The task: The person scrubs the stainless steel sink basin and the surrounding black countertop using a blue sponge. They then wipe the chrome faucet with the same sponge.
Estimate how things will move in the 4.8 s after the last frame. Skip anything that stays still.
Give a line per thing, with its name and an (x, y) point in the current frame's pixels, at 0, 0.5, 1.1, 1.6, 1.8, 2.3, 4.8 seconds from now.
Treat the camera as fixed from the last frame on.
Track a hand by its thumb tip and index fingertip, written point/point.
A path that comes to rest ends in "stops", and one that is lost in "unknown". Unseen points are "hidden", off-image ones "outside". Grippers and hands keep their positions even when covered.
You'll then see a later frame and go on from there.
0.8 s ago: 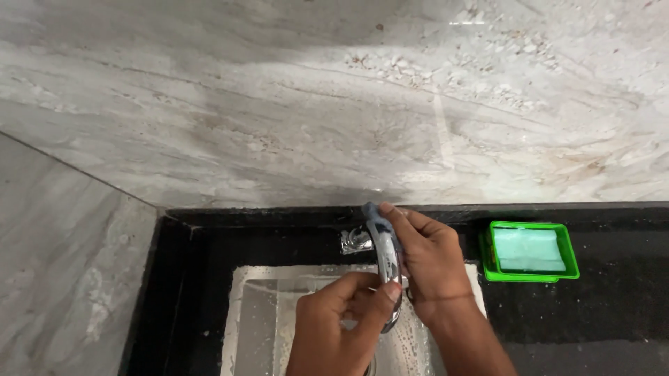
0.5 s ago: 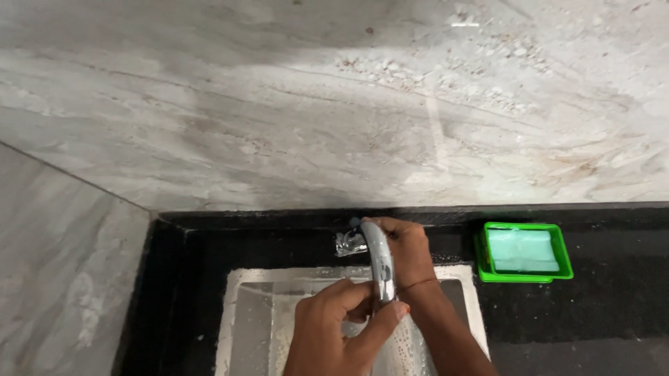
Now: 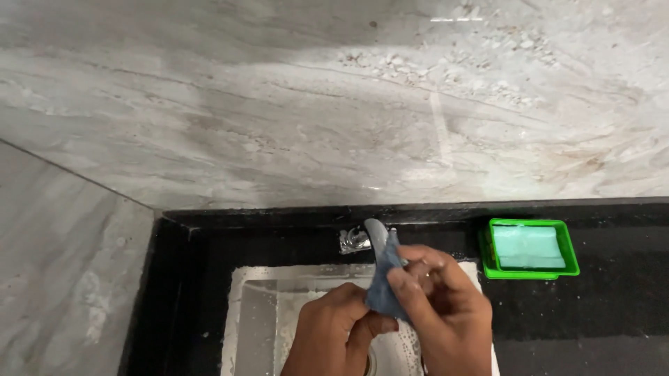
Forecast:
blue sponge: (386, 282) (388, 311) (371, 337) (364, 338) (368, 338) (381, 331) hidden
small chrome faucet handle: (393, 231) (393, 231) (393, 231) (399, 242) (397, 242) (400, 246) (397, 239)
left hand: (383, 323)/(390, 311) (387, 336)/(381, 312) (356, 323)/(361, 308) (361, 312)/(362, 313) (368, 309)/(376, 304) (371, 304)/(384, 306) (371, 280)/(396, 286)
right hand: (397, 280)/(397, 258) (404, 311)/(387, 300) (392, 325)/(388, 318) (394, 244)/(390, 233) (391, 242)/(392, 233) (391, 242)/(389, 234) (372, 287)/(373, 293)

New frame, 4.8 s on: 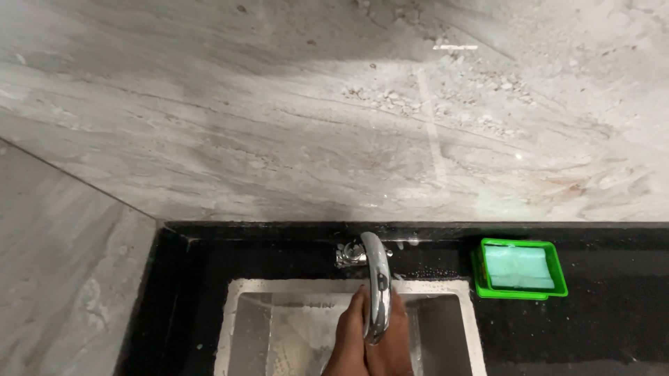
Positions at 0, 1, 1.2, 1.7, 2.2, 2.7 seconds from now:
blue sponge: hidden (341, 306) (338, 303) (362, 318) hidden hidden
left hand: (365, 292)/(389, 299) (326, 337)/(324, 329) (323, 287)/(336, 285) (366, 290)/(378, 299) (355, 292)/(383, 292) (369, 281)/(382, 283)
right hand: (365, 299)/(366, 305) (351, 294)/(340, 291) (335, 302)/(329, 290) (369, 296)/(356, 310) (352, 290)/(350, 306) (366, 311)/(367, 295)

